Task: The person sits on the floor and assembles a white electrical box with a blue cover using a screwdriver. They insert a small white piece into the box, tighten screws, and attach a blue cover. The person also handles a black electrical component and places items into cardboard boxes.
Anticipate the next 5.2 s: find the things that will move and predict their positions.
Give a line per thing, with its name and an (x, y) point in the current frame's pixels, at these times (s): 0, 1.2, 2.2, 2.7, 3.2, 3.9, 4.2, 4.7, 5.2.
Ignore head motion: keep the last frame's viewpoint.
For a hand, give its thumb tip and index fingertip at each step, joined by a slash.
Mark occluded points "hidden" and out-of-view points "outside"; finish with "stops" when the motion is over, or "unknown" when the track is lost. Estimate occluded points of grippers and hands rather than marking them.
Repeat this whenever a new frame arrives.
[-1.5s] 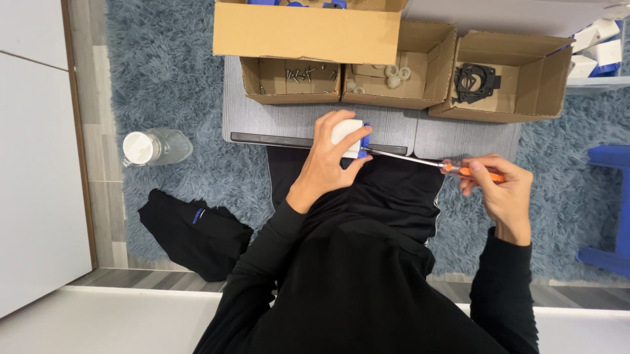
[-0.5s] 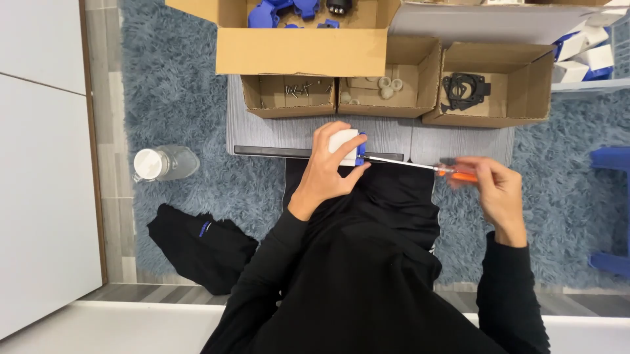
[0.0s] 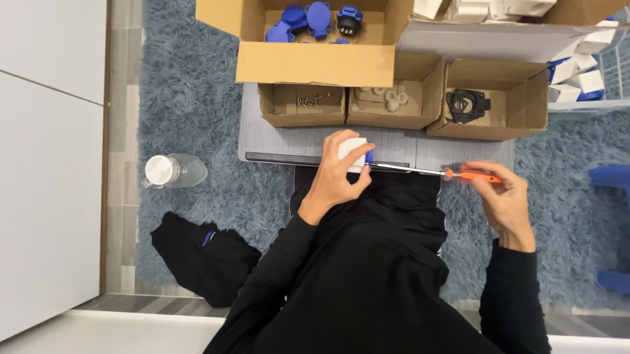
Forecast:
orange-handled screwdriver: (446, 174) (449, 178) (477, 170) (476, 170) (461, 168) (462, 172) (460, 170) (456, 171) (455, 170)
left hand: (366, 165)/(372, 147) (367, 162)/(370, 146) (319, 112)/(319, 109) (340, 143)/(329, 132) (369, 161)/(343, 129) (367, 161)/(355, 143) (366, 160)/(365, 139) (375, 160)/(375, 145) (377, 158)/(376, 144)
right hand: (470, 177)/(468, 168) (470, 185)/(475, 176) (501, 182)/(503, 173) (513, 177)/(509, 171) (504, 171)/(505, 168) (507, 176)/(510, 173) (503, 174)/(505, 171) (499, 174)/(502, 171) (497, 173)/(499, 169)

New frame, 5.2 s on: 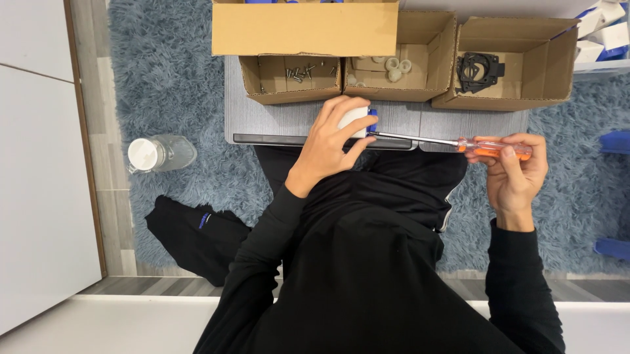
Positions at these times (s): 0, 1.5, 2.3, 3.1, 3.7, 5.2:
right hand: (506, 147)/(509, 143) (498, 134)/(494, 146) (487, 150)/(485, 142) (482, 145)/(473, 144) (476, 159)/(485, 142) (479, 146)/(480, 136)

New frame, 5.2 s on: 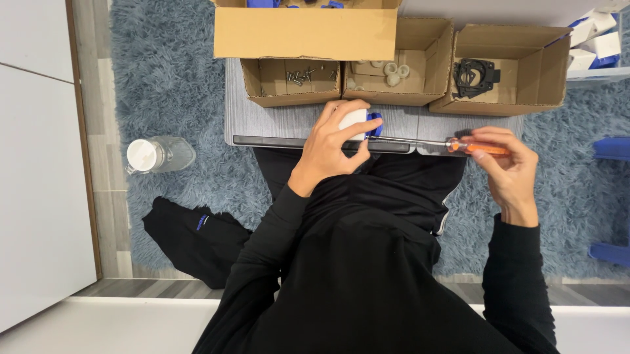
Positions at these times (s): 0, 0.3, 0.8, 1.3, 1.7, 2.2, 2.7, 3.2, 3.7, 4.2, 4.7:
orange-handled screwdriver: (449, 145) (449, 147) (448, 148) (449, 148) (450, 145) (455, 147) (467, 148) (472, 145) (468, 146) (465, 151) (462, 152)
left hand: (365, 136)/(380, 123) (364, 137)/(380, 123) (364, 135)/(380, 124) (364, 135)/(379, 124) (365, 135)/(380, 124) (373, 133)/(379, 123) (372, 130)/(377, 127) (315, 85)/(306, 90) (375, 142)/(361, 104) (376, 151)/(366, 132) (374, 147)/(373, 128)
right hand: (476, 149)/(477, 140) (477, 148)/(477, 144) (478, 142)/(472, 145) (478, 142)/(473, 144) (479, 151)/(479, 142) (484, 156)/(489, 148) (497, 158)/(502, 151) (505, 156)/(506, 147) (520, 145)/(509, 144) (521, 146)/(508, 146) (517, 148)/(505, 148)

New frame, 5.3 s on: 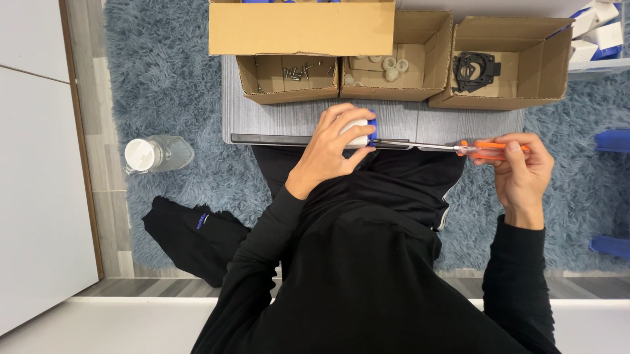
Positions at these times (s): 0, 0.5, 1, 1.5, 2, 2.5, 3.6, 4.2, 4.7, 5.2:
left hand: (374, 144)/(372, 132) (375, 146)/(378, 132) (373, 145)/(378, 132) (373, 144)/(378, 134) (373, 144)/(378, 134) (373, 144)/(378, 135) (365, 143)/(375, 135) (367, 141)/(374, 134) (374, 137)/(375, 131) (371, 129)/(374, 127)
right hand: (509, 141)/(499, 143) (481, 154)/(481, 146) (480, 153)/(479, 143) (479, 155)/(485, 147) (481, 145)/(475, 148) (480, 149)/(473, 141) (478, 151)/(479, 145) (481, 149)/(477, 147) (485, 158)/(488, 150) (495, 155)/(498, 147)

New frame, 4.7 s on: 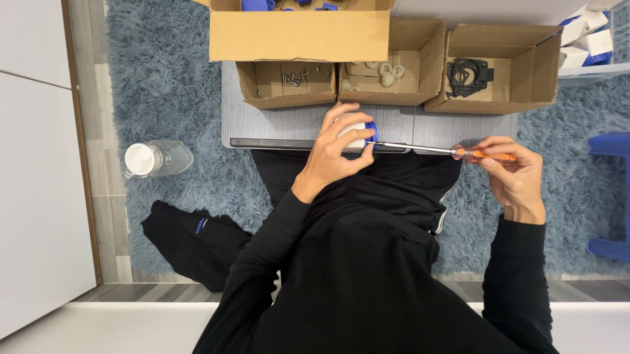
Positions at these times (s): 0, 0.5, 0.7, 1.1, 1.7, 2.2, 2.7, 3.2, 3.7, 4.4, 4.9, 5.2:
orange-handled screwdriver: (455, 151) (461, 147) (464, 144) (471, 138) (506, 142) (473, 134) (457, 133) stops
blue socket cover with black terminal block: (371, 134) (379, 128) (402, 129) (402, 129) (412, 123) (422, 127) (416, 170) (406, 173) (393, 178) (320, 163) (298, 181) (299, 180)
black rubber gasket: hidden hidden hidden hidden (411, 126) (414, 131) (388, 162) (370, 160) (375, 159) (515, 75) (480, 85) (480, 85)
left hand: (371, 142)/(372, 135) (368, 133)/(372, 131) (339, 113)/(341, 112) (304, 82)/(293, 93) (413, 143)/(401, 110) (417, 145)/(416, 105) (398, 187)/(407, 137) (372, 173)/(374, 134) (379, 180)/(370, 140) (332, 157)/(299, 119) (325, 160)/(289, 118) (325, 156)/(290, 112)
right hand: (481, 162)/(484, 154) (491, 159)/(494, 151) (491, 156)/(497, 148) (498, 152)/(505, 146) (528, 155)/(539, 150) (492, 148)/(496, 143) (434, 153)/(437, 137) (388, 144)/(382, 133) (386, 145)/(383, 145) (541, 75)/(550, 69) (482, 106)/(517, 77) (472, 116)/(482, 102)

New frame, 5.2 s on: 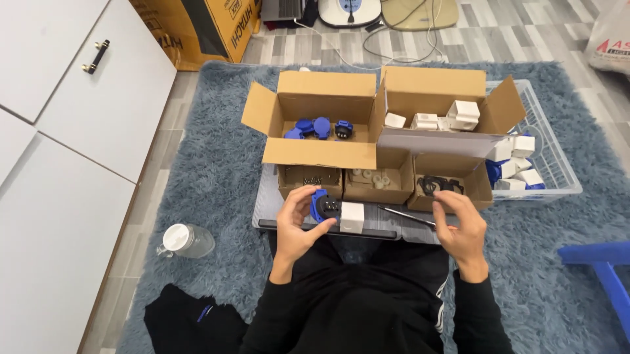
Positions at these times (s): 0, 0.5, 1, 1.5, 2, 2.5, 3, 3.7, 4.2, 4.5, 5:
orange-handled screwdriver: (425, 221) (434, 222) (439, 231) (406, 218) (404, 218) (408, 217) (396, 219) (399, 219) (396, 219) (400, 220) (392, 219)
blue socket cover with black terminal block: (326, 206) (333, 204) (339, 198) (344, 199) (348, 201) (345, 200) (342, 196) (344, 195) (342, 197) (333, 191) (334, 191)
left hand: (336, 220)/(315, 189) (325, 210)/(329, 182) (318, 191)/(341, 180) (323, 185)/(348, 188) (331, 185)/(352, 191) (340, 181)/(352, 191) (337, 181)/(349, 187) (339, 180)/(352, 187) (337, 181)/(350, 190) (328, 179)/(341, 183) (325, 178)/(341, 184)
right hand: (434, 202)/(437, 191) (405, 223)/(404, 217) (425, 224)/(415, 219) (401, 216)/(383, 206) (395, 215)/(376, 207) (393, 212)/(372, 206) (383, 216)/(369, 207) (383, 213)/(370, 207) (376, 216)/(363, 209) (380, 214)/(368, 204) (375, 216)/(363, 207)

